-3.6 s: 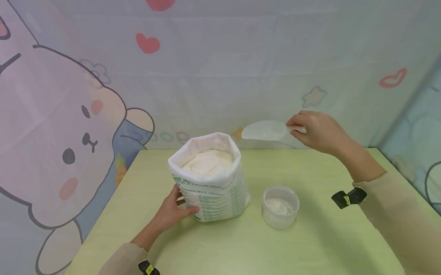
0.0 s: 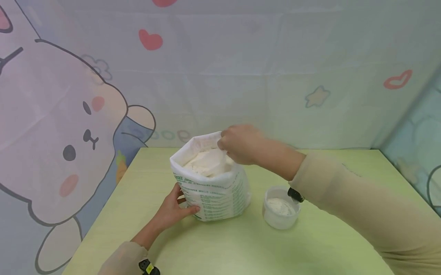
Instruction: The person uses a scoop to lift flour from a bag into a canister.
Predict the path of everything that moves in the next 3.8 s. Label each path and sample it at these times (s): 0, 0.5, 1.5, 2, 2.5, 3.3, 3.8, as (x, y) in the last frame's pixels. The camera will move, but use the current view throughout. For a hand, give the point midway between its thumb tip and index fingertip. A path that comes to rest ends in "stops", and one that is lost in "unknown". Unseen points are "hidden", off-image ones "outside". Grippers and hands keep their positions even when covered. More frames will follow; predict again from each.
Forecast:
translucent plastic scoop: (215, 159) (217, 163) (216, 162) (212, 158) (211, 154) (218, 150) (228, 144)
right hand: (227, 152) (221, 152) (219, 154) (225, 150) (231, 146) (240, 142) (252, 139)

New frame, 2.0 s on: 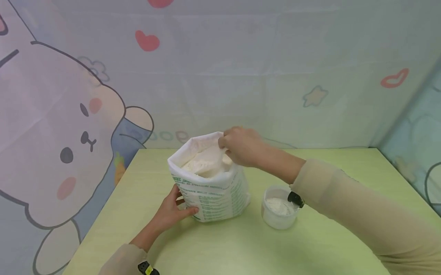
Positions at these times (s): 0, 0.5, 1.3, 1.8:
translucent plastic scoop: (209, 159) (209, 155) (215, 151) (226, 145)
right hand: (223, 151) (229, 147) (238, 143) (249, 139)

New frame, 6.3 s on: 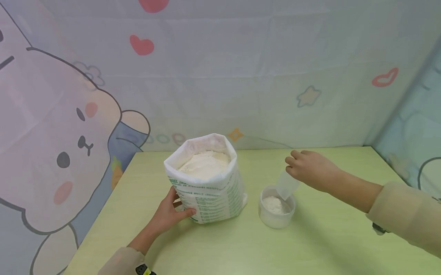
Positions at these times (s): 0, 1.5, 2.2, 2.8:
translucent plastic scoop: (288, 183) (282, 187) (277, 165) (270, 142)
right hand: (295, 167) (297, 182) (293, 164) (287, 142)

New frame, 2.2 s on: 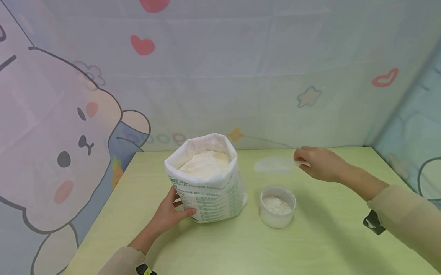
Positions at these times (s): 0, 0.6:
translucent plastic scoop: (277, 165) (271, 142)
right hand: (293, 164) (287, 142)

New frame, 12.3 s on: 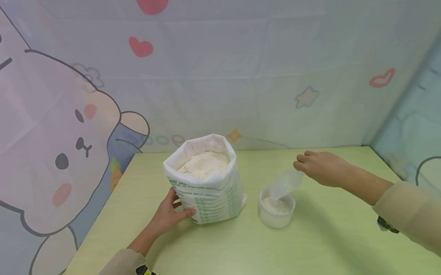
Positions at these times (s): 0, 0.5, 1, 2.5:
translucent plastic scoop: (287, 184) (286, 190) (287, 188) (267, 139)
right hand: (299, 168) (302, 180) (303, 181) (285, 137)

